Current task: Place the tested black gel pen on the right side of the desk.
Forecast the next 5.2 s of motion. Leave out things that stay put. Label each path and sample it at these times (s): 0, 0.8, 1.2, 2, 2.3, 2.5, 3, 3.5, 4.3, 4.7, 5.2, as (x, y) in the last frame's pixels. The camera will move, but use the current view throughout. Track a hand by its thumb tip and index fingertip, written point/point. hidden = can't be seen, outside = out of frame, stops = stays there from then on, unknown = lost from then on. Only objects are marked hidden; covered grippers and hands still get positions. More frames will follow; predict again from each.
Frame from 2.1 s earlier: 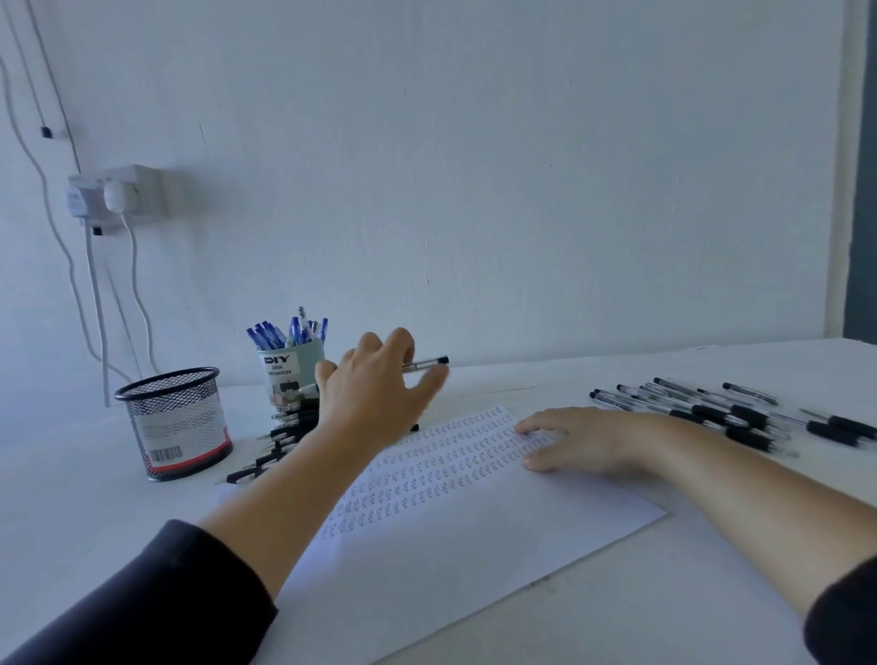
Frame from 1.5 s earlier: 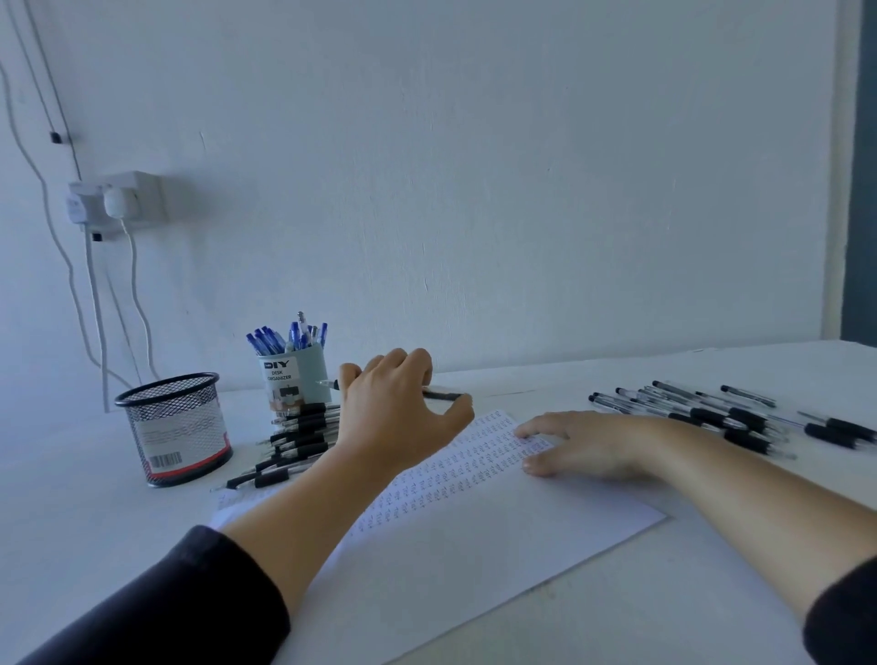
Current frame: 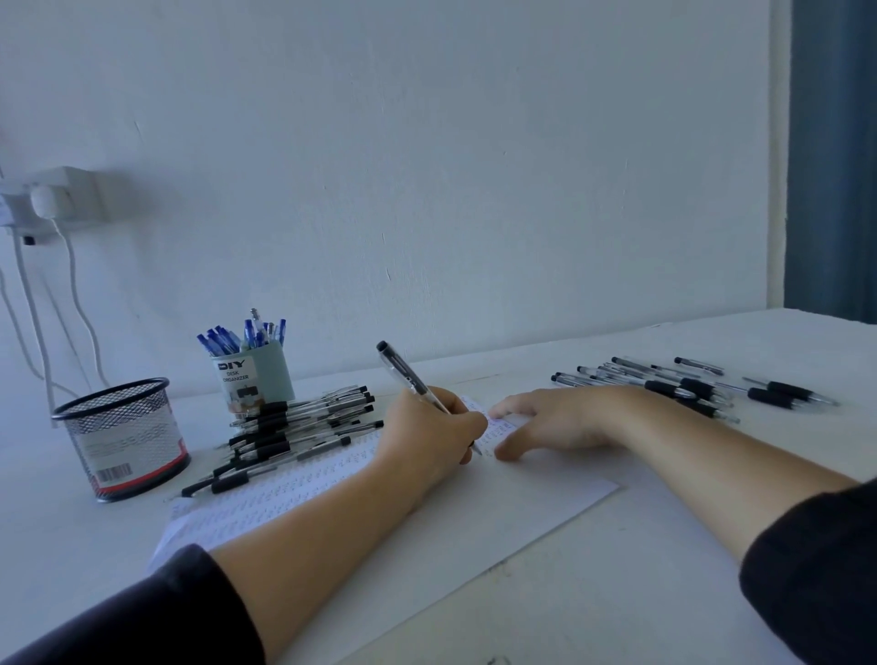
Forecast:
black gel pen with clear barrel: (429, 398) (429, 398) (429, 398) (430, 397) (430, 397) (411, 392) (366, 379) (375, 384) (417, 369) (532, 344) (633, 367)
left hand: (466, 427)/(472, 436) (468, 428)/(472, 439) (470, 426)/(475, 440) (470, 429)/(475, 445) (471, 429)/(476, 445) (460, 413)/(463, 427) (377, 349)/(383, 357) (364, 354)/(385, 368) (407, 359)/(417, 360) (415, 370)/(418, 359) (419, 383)/(423, 366)
right hand: (492, 455)/(480, 412) (491, 454)/(482, 410) (493, 452)/(482, 410) (493, 451)/(484, 407) (492, 452)/(483, 409) (492, 451)/(483, 408) (491, 452)/(480, 409) (492, 451)/(480, 409) (451, 389)/(446, 362) (577, 350)/(563, 342) (654, 369)/(660, 362)

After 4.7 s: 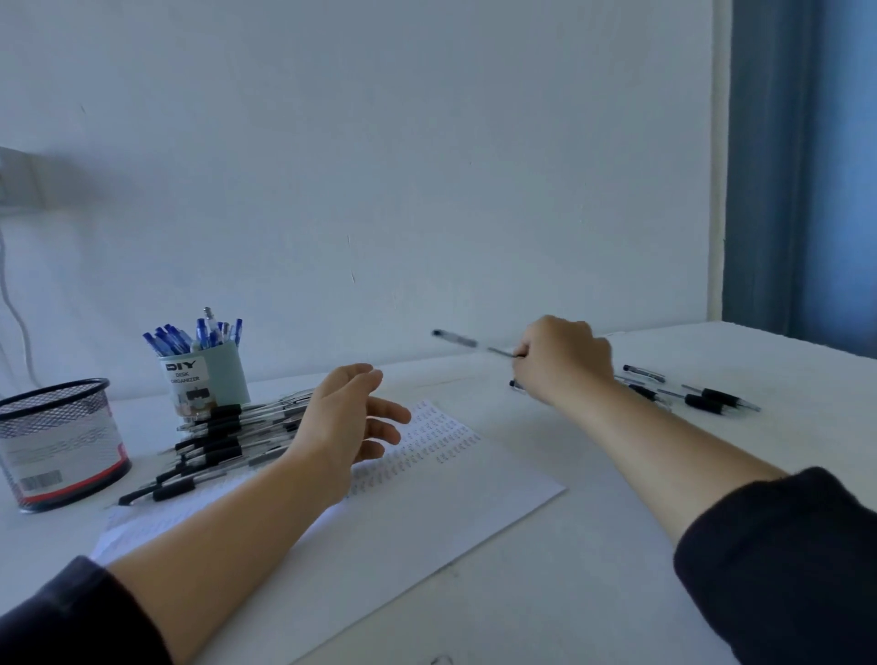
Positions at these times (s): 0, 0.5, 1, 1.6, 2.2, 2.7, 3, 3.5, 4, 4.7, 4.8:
black gel pen with clear barrel: (491, 350) (584, 374) hidden hidden hidden hidden hidden hidden hidden hidden hidden
black gel pen with clear barrel: hidden hidden hidden hidden (327, 363) (349, 400) (347, 397) (344, 382) (380, 398) stops
left hand: (375, 374)/(378, 363) (378, 387)/(383, 370) (274, 355)/(294, 359) (248, 459)/(249, 444) (328, 352)/(342, 340) (391, 393)/(330, 411) (373, 390)/(322, 406) (382, 345)/(385, 382) (425, 429)/(425, 429) (418, 433)/(422, 440) (418, 433)/(422, 442)
right hand: (533, 357)/(521, 349) (604, 376)/(609, 370) (409, 451)/(397, 423) (430, 452)/(423, 434) (435, 444)/(417, 425) (436, 447)/(417, 425) (436, 446)/(417, 424) (452, 442)/(427, 421) (457, 437)/(434, 420) stops

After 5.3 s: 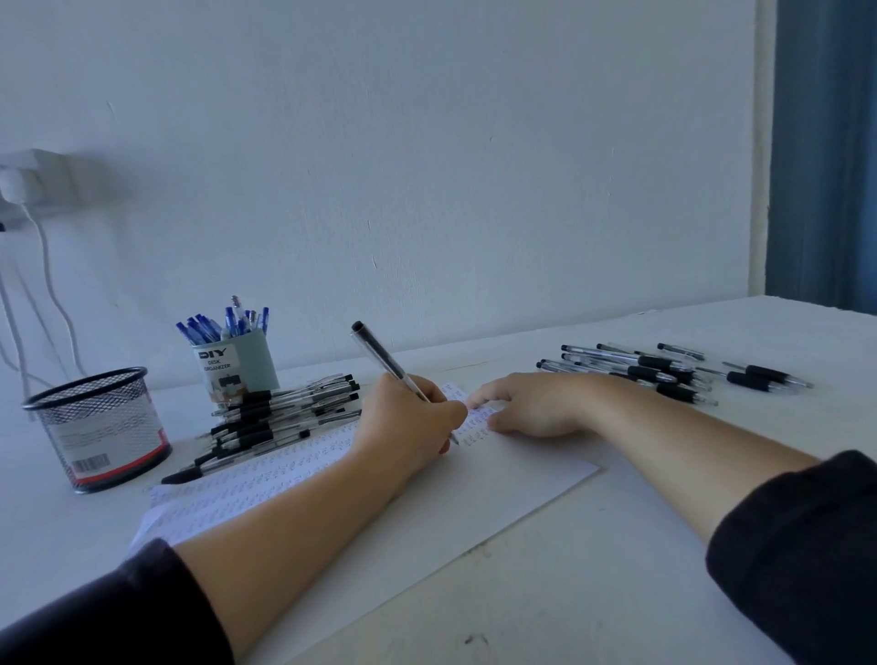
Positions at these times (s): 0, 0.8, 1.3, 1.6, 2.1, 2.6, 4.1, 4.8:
black gel pen with clear barrel: (407, 381) (409, 381) (410, 382) (410, 383) (338, 357) (359, 372) (604, 355) hidden
left hand: (447, 414)/(450, 424) (448, 416)/(454, 428) (451, 416)/(454, 428) (450, 415)/(452, 430) (372, 357)/(377, 354) (354, 344)/(376, 356) (405, 371)/(401, 359) (336, 350)/(347, 353)
right hand: (485, 420)/(459, 401) (485, 420)/(459, 401) (486, 420)/(460, 401) (486, 420)/(460, 401) (499, 401)/(464, 398) (502, 402)/(465, 398) (635, 363)/(623, 351) (450, 435)/(449, 411)

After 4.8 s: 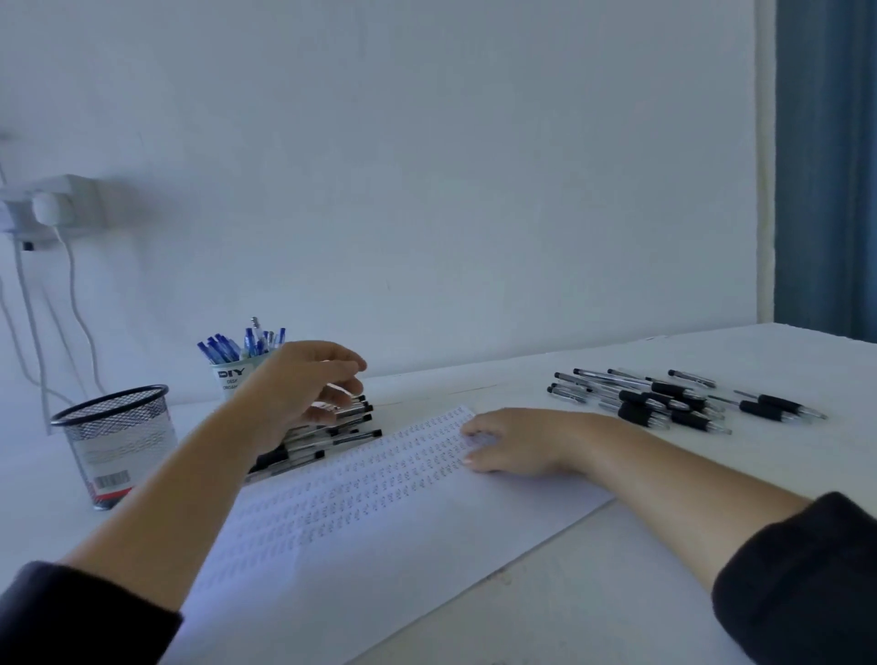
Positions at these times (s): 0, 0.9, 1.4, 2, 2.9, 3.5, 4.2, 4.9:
black gel pen with clear barrel: hidden (346, 382) (368, 412) (370, 396) (398, 410) stops
left hand: (351, 372)/(363, 375) (327, 393)/(340, 381) (411, 406)/(354, 417) (359, 383)/(380, 358) (459, 435)/(455, 435) (449, 453)/(450, 452) stops
right hand: (462, 458)/(460, 434) (459, 458)/(452, 426) (459, 458)/(452, 424) (487, 466)/(471, 426) stops

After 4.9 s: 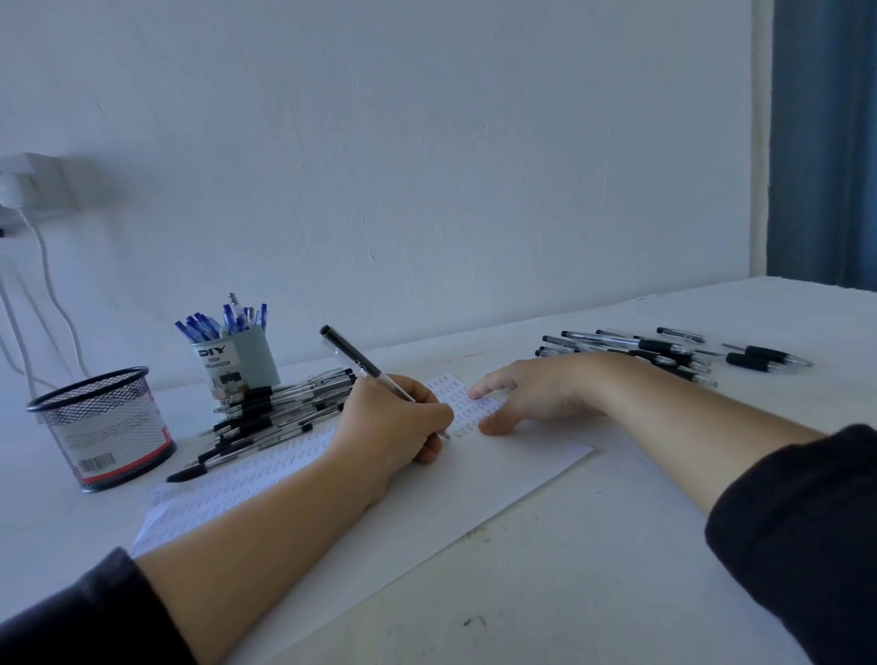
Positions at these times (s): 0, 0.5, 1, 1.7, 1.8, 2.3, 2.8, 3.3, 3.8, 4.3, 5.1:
black gel pen with clear barrel: (385, 380) (392, 382) (390, 381) (340, 364) (347, 370) (346, 370) (400, 371) (563, 325) (584, 344) hidden hidden
left hand: (438, 421)/(440, 420) (442, 424)/(445, 423) (442, 422)/(445, 424) (336, 338)/(356, 341) (342, 349)/(357, 344) (335, 332)/(360, 358) (380, 354)/(362, 348) (375, 354)/(370, 354) (390, 364)/(390, 364) (292, 350)/(302, 351) (294, 389)/(303, 384)
right hand: (476, 426)/(463, 390) (475, 428)/(462, 391) (475, 428)/(461, 391) (473, 429)/(459, 393) (474, 429)/(460, 393) (474, 429)/(457, 393) (438, 356)/(429, 351) (596, 330)/(592, 330) (599, 344)/(608, 347) (472, 418)/(448, 389) (475, 427)/(444, 399)

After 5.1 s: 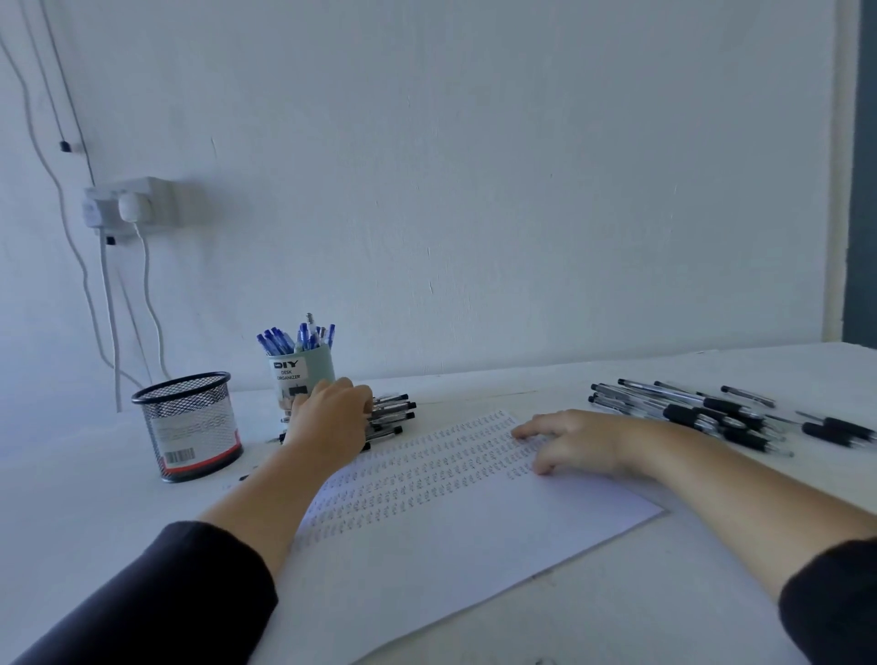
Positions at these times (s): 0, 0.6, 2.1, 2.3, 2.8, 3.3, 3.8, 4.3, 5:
black gel pen with clear barrel: hidden (394, 394) (440, 415) stops
left hand: (355, 408)/(363, 404) (441, 400)/(388, 390) (497, 450)/(496, 442) (489, 453)/(488, 447) (490, 457)/(489, 453) (490, 456)/(490, 455) stops

